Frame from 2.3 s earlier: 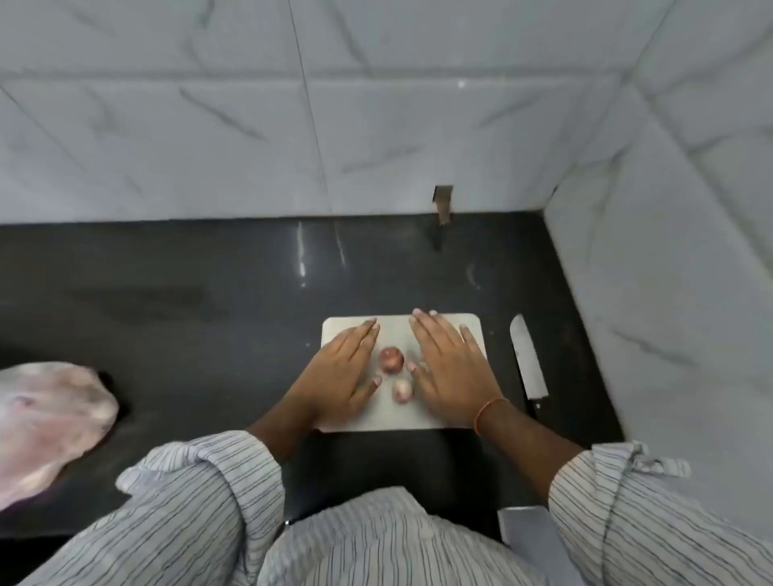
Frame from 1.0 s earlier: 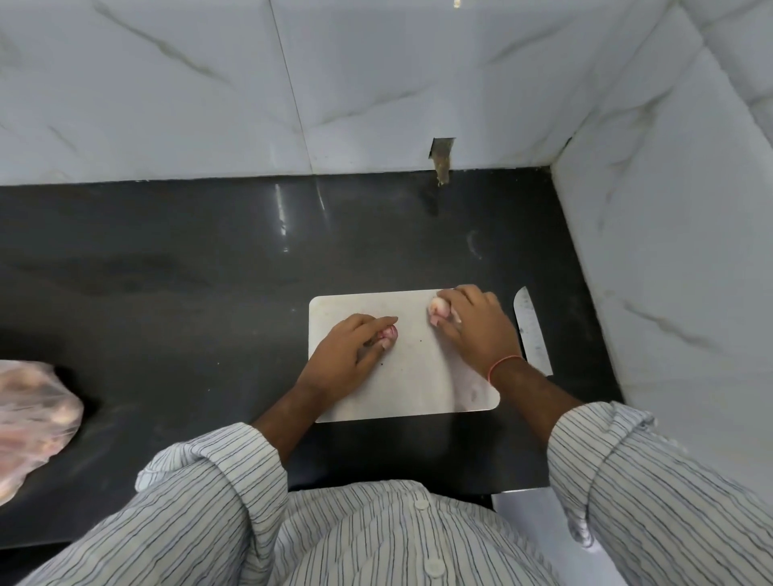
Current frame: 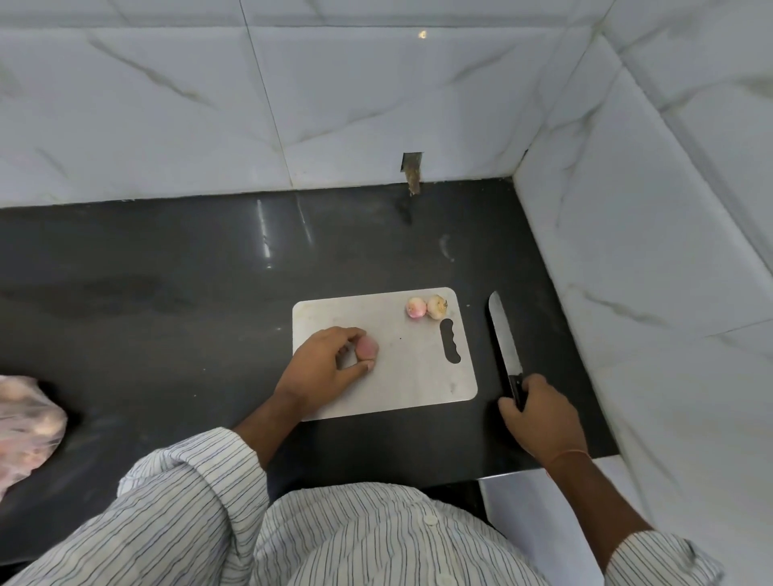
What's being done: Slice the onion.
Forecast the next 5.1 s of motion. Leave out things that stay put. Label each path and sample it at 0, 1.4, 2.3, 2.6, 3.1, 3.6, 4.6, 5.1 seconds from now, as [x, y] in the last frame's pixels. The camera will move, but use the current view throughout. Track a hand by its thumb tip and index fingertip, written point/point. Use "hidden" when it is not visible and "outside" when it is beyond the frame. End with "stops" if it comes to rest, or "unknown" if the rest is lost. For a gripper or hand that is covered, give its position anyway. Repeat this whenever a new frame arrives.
black-handled kitchen knife: [511, 360] [403, 381] [399, 383] [397, 381] [394, 381] [387, 370] [397, 406] [408, 404]
right hand: [507, 400]/[522, 400] [407, 409]/[412, 410] [403, 413]/[408, 412] [401, 408]/[406, 406] [396, 410]/[402, 414] [388, 398]/[394, 409] [402, 444]/[411, 452] [416, 443]/[422, 449]

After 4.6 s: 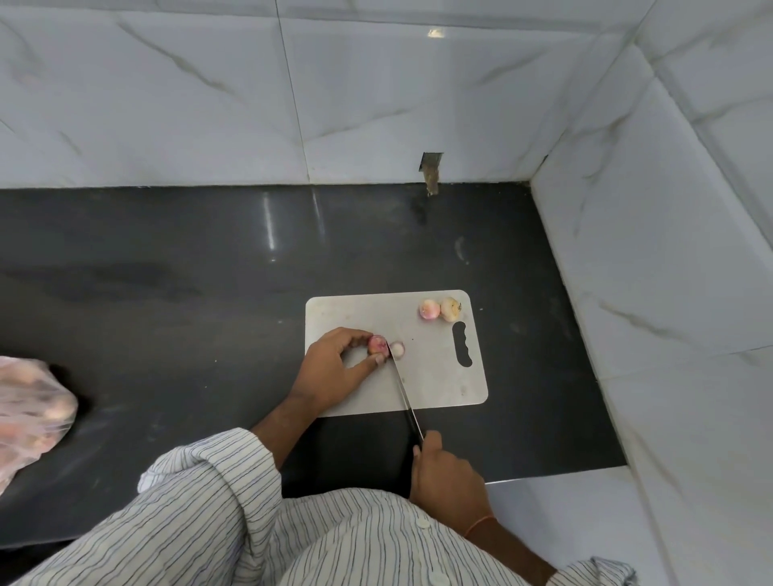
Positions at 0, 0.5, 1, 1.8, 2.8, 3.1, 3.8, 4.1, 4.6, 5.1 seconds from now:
black-handled kitchen knife: [408, 407] [419, 406] [428, 406] [426, 402] [408, 396] [406, 394] [398, 383] [392, 367] [392, 381] [407, 411]
small whitish onion end: [397, 349] [406, 348] [419, 346] stops
right hand: [413, 445]/[421, 454] [427, 445]/[432, 451] [433, 448]/[436, 447] [426, 435]/[429, 438] [411, 432]/[415, 443] [407, 428]/[411, 441] [399, 415]/[404, 424] [391, 397]/[397, 407] [390, 413]/[397, 421] [416, 452]/[422, 453]

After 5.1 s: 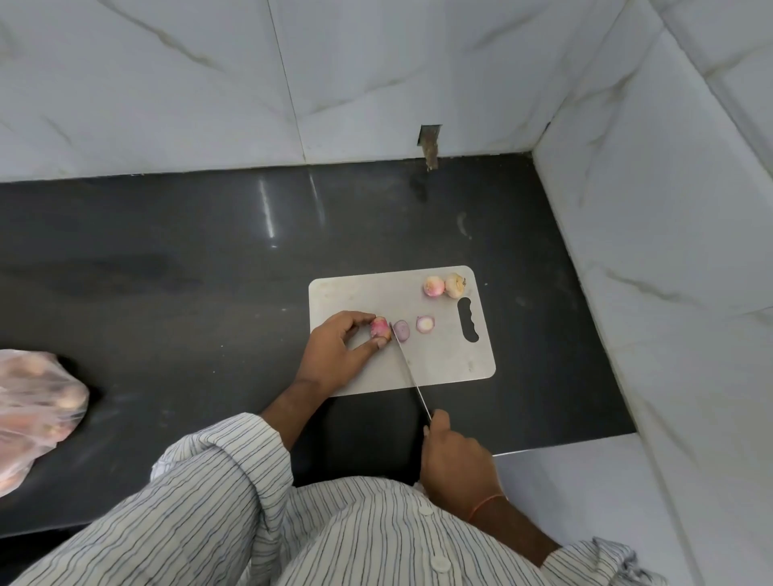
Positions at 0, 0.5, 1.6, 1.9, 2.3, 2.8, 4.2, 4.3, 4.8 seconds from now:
red onion: [379, 329] [376, 332] [384, 338] [382, 337] [386, 337] [386, 332] [393, 343] [391, 339] [390, 332]
black-handled kitchen knife: [415, 388] [441, 379] [419, 369] [415, 367] [409, 358] [410, 363] [409, 355] [407, 353] [412, 369]
purple onion end slice: [402, 330] [437, 328] stops
left hand: [382, 341]/[374, 321] [381, 342]/[377, 316] [384, 349]/[378, 325] [385, 347]/[376, 326] [388, 345]/[380, 329] [389, 340]/[381, 326] [393, 347]/[387, 334] stops
right hand: [426, 426]/[431, 428] [444, 419]/[448, 424] [428, 406]/[430, 412] [425, 400]/[427, 409] [418, 393]/[423, 393] [419, 398]/[425, 403] [412, 386]/[419, 392] [412, 388]/[419, 392] [419, 404]/[425, 403]

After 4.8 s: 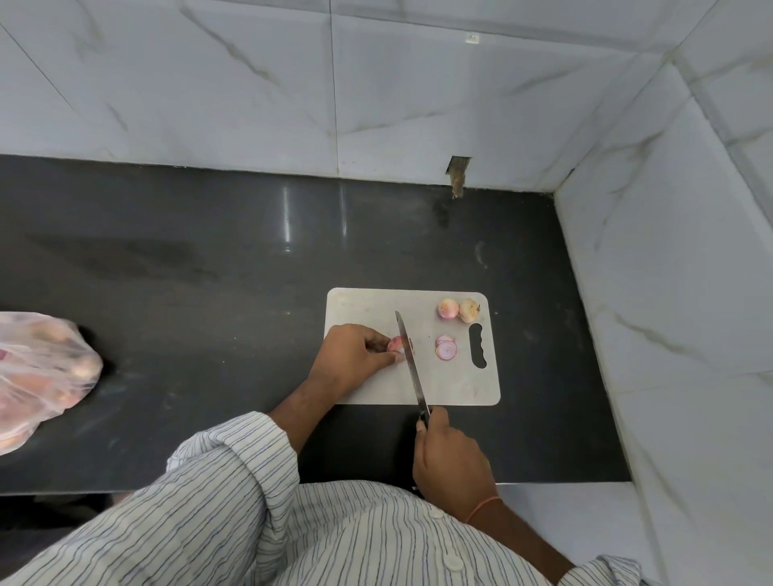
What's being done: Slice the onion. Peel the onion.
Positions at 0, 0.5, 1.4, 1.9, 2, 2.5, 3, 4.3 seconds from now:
red onion: [399, 347] [399, 347] [405, 354] [404, 356] [407, 354] [408, 345] [432, 342] [431, 341]
black-handled kitchen knife: [417, 384] [412, 372] [415, 364] [423, 354] [442, 349] [495, 391] stops
left hand: [402, 355]/[395, 345] [401, 354]/[394, 346] [404, 360]/[397, 346] [405, 362]/[400, 347] [409, 362]/[399, 349] [414, 353]/[401, 344] [431, 356]/[424, 340] [446, 356]/[426, 334]
right hand: [419, 420]/[424, 421] [415, 408]/[421, 409] [418, 398]/[422, 403] [422, 374]/[422, 396] [441, 371]/[435, 388] [494, 408]/[495, 434] [445, 346]/[443, 329] [443, 341]/[431, 328]

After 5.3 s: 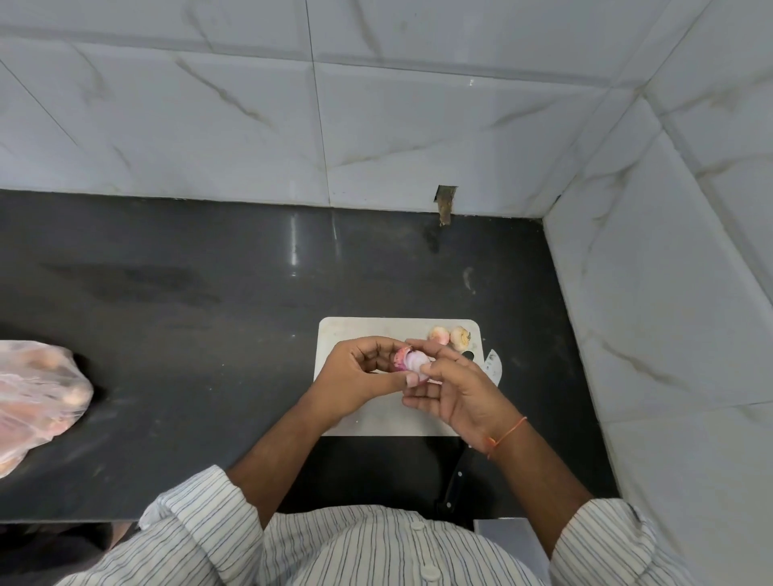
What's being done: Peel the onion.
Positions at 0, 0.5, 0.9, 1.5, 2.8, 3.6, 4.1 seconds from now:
red onion: [412, 361] [411, 362] [418, 353] [416, 359] [398, 380] [365, 350] [353, 346]
ring of red onion peel: hidden [396, 350] [392, 344] [397, 352] [379, 390] [368, 397] [368, 397]
left hand: [413, 376]/[411, 349] [409, 373]/[406, 347] [404, 360]/[398, 331] [395, 363]/[395, 331] [395, 392]/[391, 368] [359, 359]/[359, 346] [342, 355]/[338, 349]
right hand: [415, 364]/[405, 345] [414, 360]/[402, 354] [422, 353]/[416, 344] [416, 359]/[412, 349] [398, 394]/[390, 377] [368, 360]/[364, 321] [357, 358]/[358, 321]

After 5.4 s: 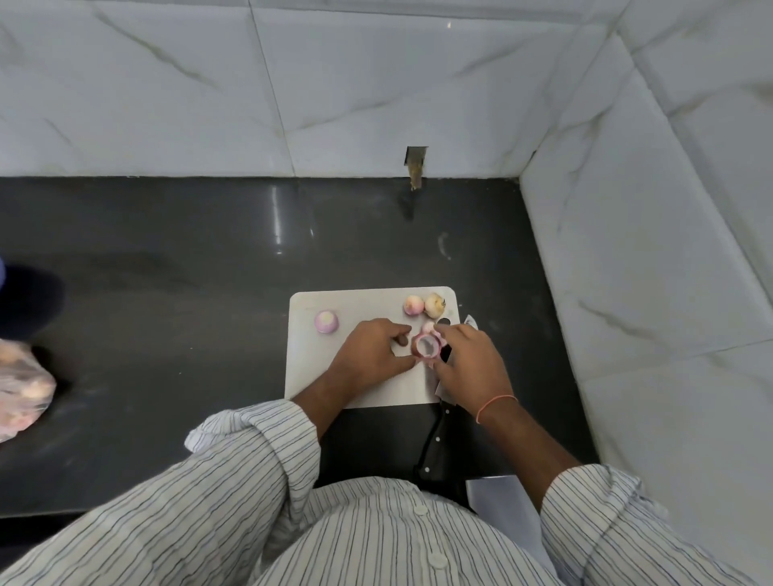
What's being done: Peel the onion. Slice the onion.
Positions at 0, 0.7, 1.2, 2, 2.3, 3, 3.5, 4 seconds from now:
small pale pink onion: [413, 304] [413, 305] [375, 356] [369, 363] [369, 361] [368, 363] stops
black-handled kitchen knife: [449, 387] [450, 388] [459, 387] [397, 401] [396, 402] [385, 379] [383, 381] [390, 412]
left hand: [413, 356]/[410, 338] [414, 311]/[414, 293] [374, 366]/[378, 345] [370, 376]/[366, 350] [370, 376]/[366, 349] [369, 375]/[366, 352] [367, 378]/[364, 353] [362, 376]/[362, 354]
right hand: [433, 360]/[433, 332] [431, 406]/[460, 444] [449, 421]/[459, 439] [395, 427]/[403, 456] [394, 431]/[405, 458] [383, 401]/[394, 419] [381, 404]/[390, 416] [390, 444]/[399, 454]

